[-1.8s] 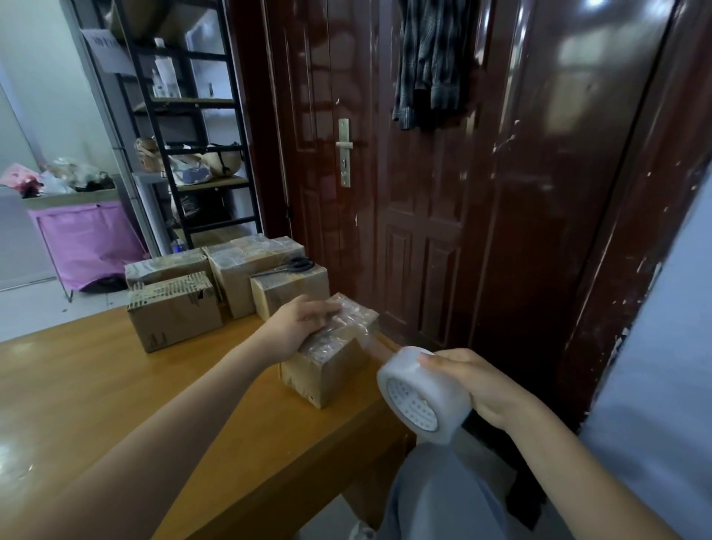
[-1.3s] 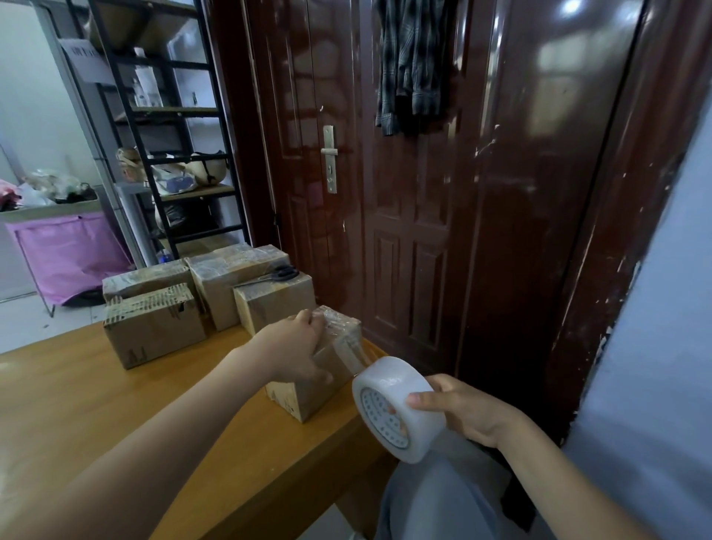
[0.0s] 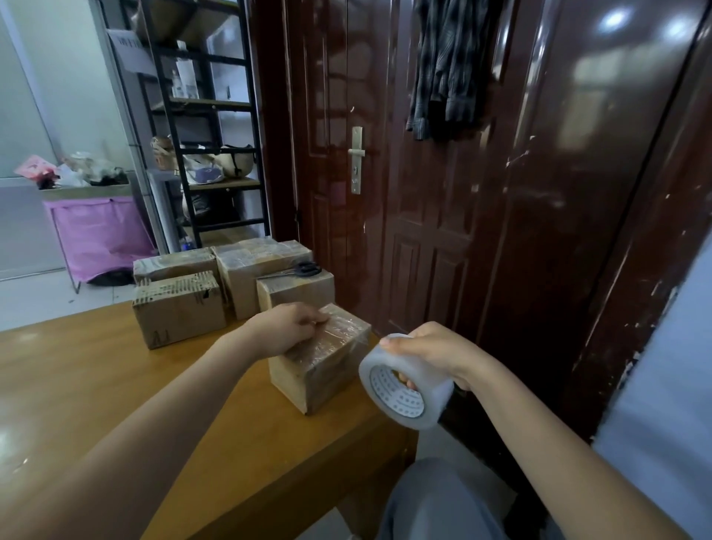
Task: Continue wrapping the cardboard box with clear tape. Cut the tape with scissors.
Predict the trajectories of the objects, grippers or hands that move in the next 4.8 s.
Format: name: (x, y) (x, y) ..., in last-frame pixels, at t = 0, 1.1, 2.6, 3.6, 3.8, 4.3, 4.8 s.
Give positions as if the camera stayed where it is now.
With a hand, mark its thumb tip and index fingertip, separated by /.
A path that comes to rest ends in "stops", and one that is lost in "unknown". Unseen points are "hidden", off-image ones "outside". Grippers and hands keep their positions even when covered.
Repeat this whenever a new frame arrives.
roll of clear tape: (405, 382) (326, 290) (325, 363) (333, 369) stops
small tape-covered cardboard box: (320, 359) (320, 363) (236, 337) (218, 324) stops
black-handled scissors: (297, 271) (297, 271) (297, 271) (294, 273) (295, 272) (302, 259) (329, 277)
left hand: (315, 325)/(329, 313) (337, 351)/(304, 314) (242, 327)/(232, 306) (309, 318)/(268, 307) (310, 317)/(270, 305) (309, 318)/(271, 302) (306, 318)/(278, 302)
right hand: (376, 341)/(393, 368) (343, 275)/(325, 291) (312, 315)/(340, 347) (310, 264)/(299, 266) (317, 266)/(302, 262) (313, 256)/(303, 243) (333, 281)/(327, 269)

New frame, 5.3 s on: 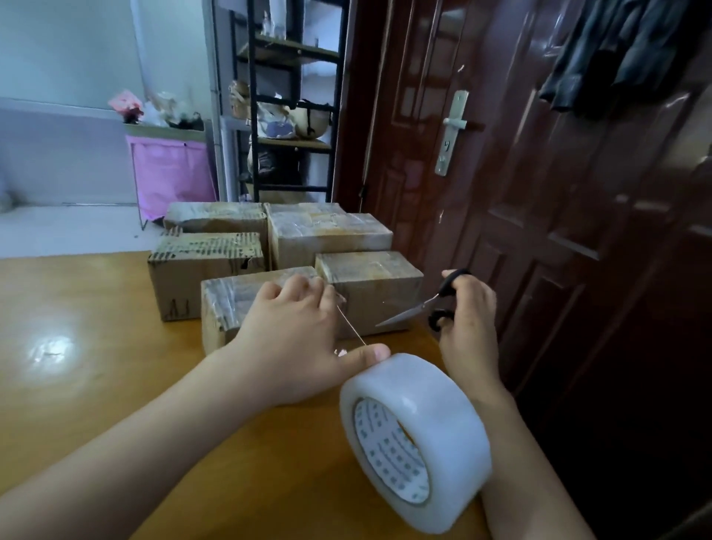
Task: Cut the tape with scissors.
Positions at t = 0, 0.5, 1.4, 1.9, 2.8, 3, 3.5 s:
small tape-covered cardboard box: (258, 315) (259, 314) (261, 315) (262, 314) (256, 312) (257, 313) (274, 320)
black-handled scissors: (434, 303) (400, 308) (397, 315) (434, 294) (379, 260) stops
left hand: (385, 355)/(341, 280) (379, 352)/(339, 271) (378, 352)/(335, 273) (379, 352)/(335, 272) (379, 351)/(334, 271) (378, 352)/(333, 272) (325, 370)/(342, 289)
right hand: (455, 321)/(440, 285) (423, 314)/(412, 285) (433, 307)/(416, 302) (436, 304)/(440, 282) (368, 302)/(360, 348) (353, 345)/(362, 361) (356, 347)/(363, 360)

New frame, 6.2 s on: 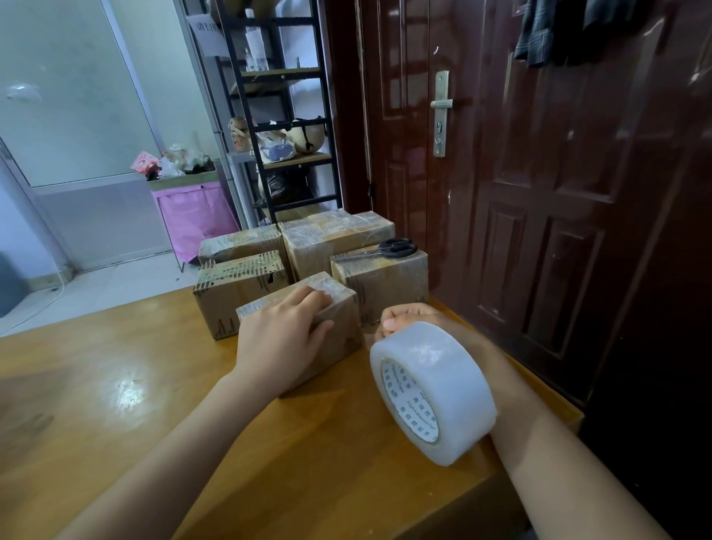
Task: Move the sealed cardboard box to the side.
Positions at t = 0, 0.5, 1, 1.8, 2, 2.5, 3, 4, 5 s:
small tape-covered cardboard box: (306, 331) (308, 333) (303, 333) (298, 334) (301, 334) (299, 336) (298, 333) (296, 342) (295, 329)
left hand: (326, 328)/(322, 310) (337, 315)/(320, 321) (265, 257)/(284, 259) (253, 312)/(244, 291) (250, 306)/(244, 293) (249, 310)/(246, 299) (250, 312)/(243, 304) (239, 321)/(228, 308) (266, 336)/(272, 304)

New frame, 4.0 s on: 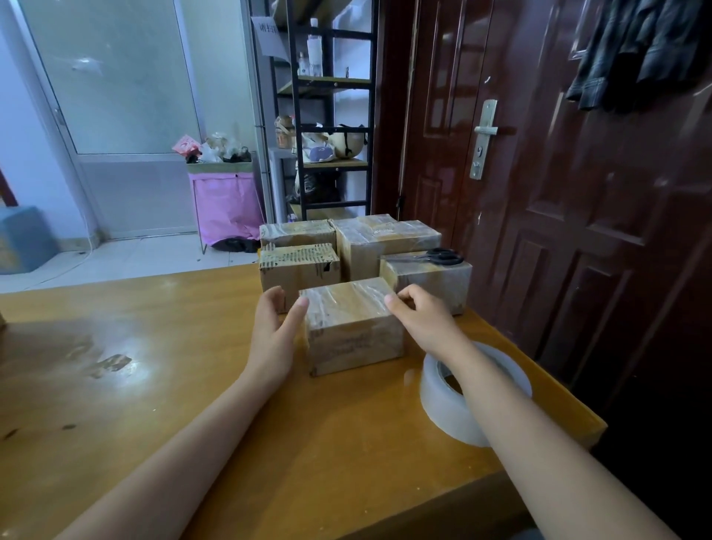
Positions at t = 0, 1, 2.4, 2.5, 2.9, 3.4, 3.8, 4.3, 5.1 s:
small tape-covered cardboard box: (352, 325) (351, 313) (347, 315) (344, 313) (337, 312) (337, 311) (308, 286) (304, 280) (309, 270)
cardboard box with black print: (299, 272) (299, 272) (299, 272) (299, 272) (300, 270) (271, 246) (279, 189) (273, 214) (347, 325)
left hand: (311, 298)/(294, 287) (332, 315)/(336, 288) (323, 304)/(328, 279) (305, 280)/(305, 254) (281, 242)/(266, 268) (243, 231)/(243, 246) (241, 166)/(242, 182) (233, 197)/(236, 214) (311, 280)/(298, 288)
right hand: (385, 293)/(388, 301) (382, 321)/(391, 308) (382, 316)/(394, 310) (386, 298)/(395, 279) (350, 312)/(338, 273) (351, 308)/(334, 274) (318, 282)/(311, 259) (336, 259)/(321, 248) (379, 328)/(367, 291)

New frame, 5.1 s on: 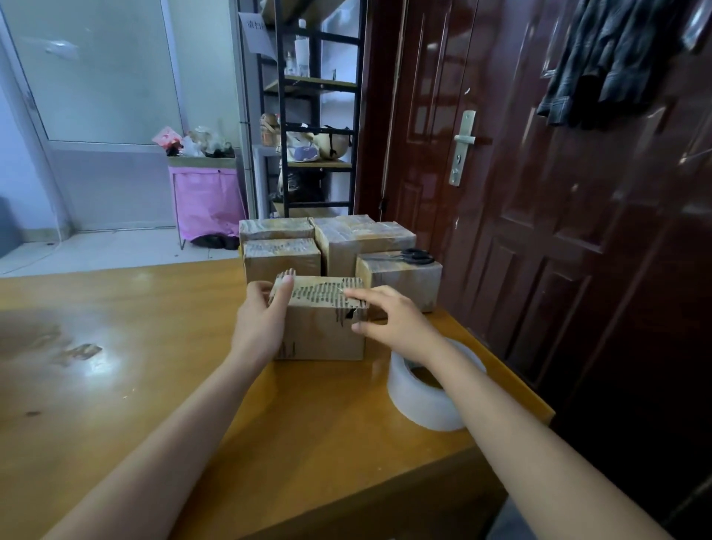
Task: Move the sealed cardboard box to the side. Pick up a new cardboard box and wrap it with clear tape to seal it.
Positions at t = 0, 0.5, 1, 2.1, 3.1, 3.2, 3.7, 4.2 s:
roll of clear tape: (436, 384) (436, 384) (436, 384) (468, 361) (628, 329) (641, 329) (650, 329) (648, 327)
cardboard box with black print: (319, 317) (322, 319) (323, 320) (355, 326) (606, 411) stops
left hand: (287, 273)/(275, 281) (294, 287)/(279, 286) (294, 288)/(278, 288) (341, 312)/(314, 297) (576, 275)/(540, 333) (574, 289)/(546, 330) (548, 269)/(586, 282) (584, 277)/(599, 267)
right hand: (351, 321)/(341, 286) (351, 310)/(344, 287) (351, 308)/(346, 285) (464, 371)/(468, 358) outside/(663, 316) outside/(663, 314) outside/(682, 318) outside/(677, 325)

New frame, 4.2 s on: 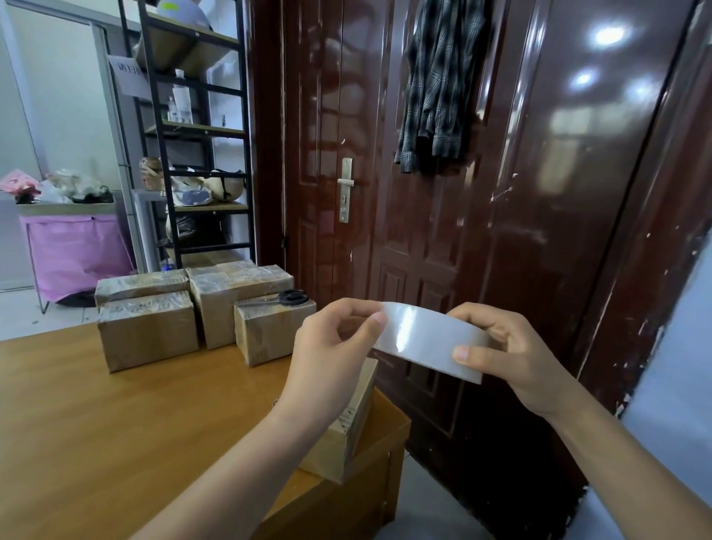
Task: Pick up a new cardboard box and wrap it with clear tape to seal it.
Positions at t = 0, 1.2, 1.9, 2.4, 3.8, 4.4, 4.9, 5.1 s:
roll of clear tape: (428, 341) (449, 366) (450, 389) (447, 397) (372, 326) (335, 311) (397, 374) (453, 448)
cardboard box with black print: (343, 429) (343, 429) (343, 429) (343, 429) (289, 368) (291, 377) (299, 382) (294, 383)
left hand: (377, 309)/(389, 299) (358, 267)/(366, 272) (280, 315)/(284, 322) (292, 338)/(288, 344) (323, 346)/(324, 329) (326, 373)/(299, 325) stops
right hand: (455, 352)/(432, 338) (487, 324)/(443, 338) (426, 345)/(447, 373) (427, 361)/(442, 379) (359, 280)/(345, 287) (362, 300)/(337, 316) (400, 327)/(401, 372) (406, 384)/(447, 425)

